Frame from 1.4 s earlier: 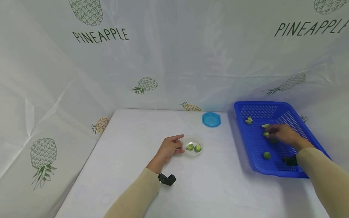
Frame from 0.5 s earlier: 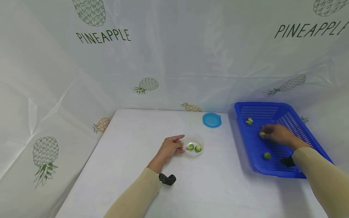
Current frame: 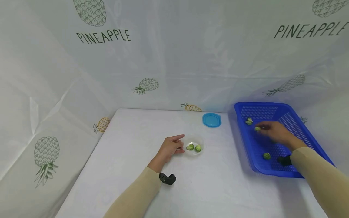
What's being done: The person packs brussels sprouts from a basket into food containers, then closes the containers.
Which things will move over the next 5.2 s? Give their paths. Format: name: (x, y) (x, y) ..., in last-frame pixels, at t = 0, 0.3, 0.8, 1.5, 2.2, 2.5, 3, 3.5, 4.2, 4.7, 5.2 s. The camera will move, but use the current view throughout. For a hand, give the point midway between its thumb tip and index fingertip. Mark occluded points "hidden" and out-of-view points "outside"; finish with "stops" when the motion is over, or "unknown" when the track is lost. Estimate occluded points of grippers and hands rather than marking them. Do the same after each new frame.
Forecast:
small green brussels sprout: (258, 129) (258, 127) (259, 127) (258, 124) (250, 123) (246, 124) (241, 124) (233, 125) (219, 128) (208, 133) (201, 137)
right hand: (260, 130) (261, 128) (263, 127) (262, 125) (255, 124) (252, 124) (246, 124) (238, 126) (222, 129) (211, 134) (204, 138)

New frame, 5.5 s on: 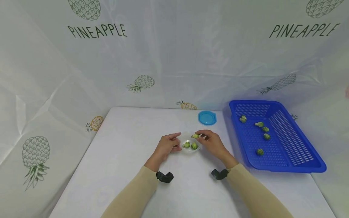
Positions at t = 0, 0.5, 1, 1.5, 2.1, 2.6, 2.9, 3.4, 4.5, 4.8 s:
small green brussels sprout: (195, 136) (194, 138) (188, 139) stops
right hand: (198, 138) (196, 139) (196, 139) (197, 137) (200, 132) (208, 128) (216, 123) (243, 112) (263, 116) (263, 119)

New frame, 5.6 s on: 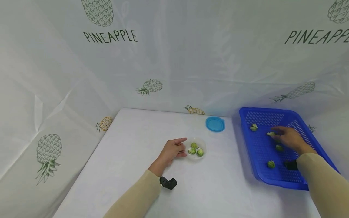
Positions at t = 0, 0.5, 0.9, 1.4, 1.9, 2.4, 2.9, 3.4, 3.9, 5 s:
brussels sprout with long pale stem: (272, 134) (271, 136) (268, 135) (263, 129) (261, 129) (258, 127) (254, 125) (243, 127) (230, 129) (211, 135)
right hand: (278, 134) (276, 137) (273, 136) (267, 130) (265, 129) (263, 127) (259, 126) (248, 127) (235, 130) (215, 136)

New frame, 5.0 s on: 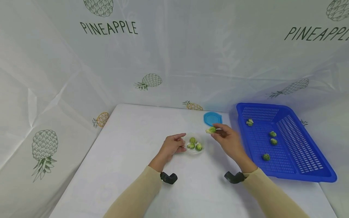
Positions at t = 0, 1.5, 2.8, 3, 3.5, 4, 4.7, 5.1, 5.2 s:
brussels sprout with long pale stem: (212, 130) (192, 138) stops
right hand: (214, 131) (193, 139) (193, 137) (194, 137) (203, 132) (211, 129) (233, 128) (256, 122) (260, 121)

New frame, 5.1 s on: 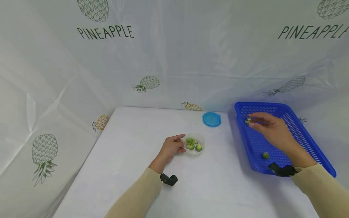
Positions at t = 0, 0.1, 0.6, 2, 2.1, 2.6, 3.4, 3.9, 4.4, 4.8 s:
right hand: (253, 121) (257, 119) (258, 117) (251, 124) (252, 124) (250, 126) (247, 128) (249, 127) (253, 126) (255, 126)

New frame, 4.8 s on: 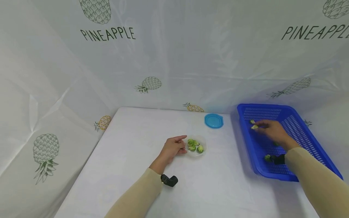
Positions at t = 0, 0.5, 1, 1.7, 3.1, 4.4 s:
small pale brussels sprout: (255, 127) (256, 126) (255, 124) (250, 119) (214, 133) (201, 140)
right hand: (258, 128) (259, 126) (259, 124) (253, 120) (218, 135) (202, 141)

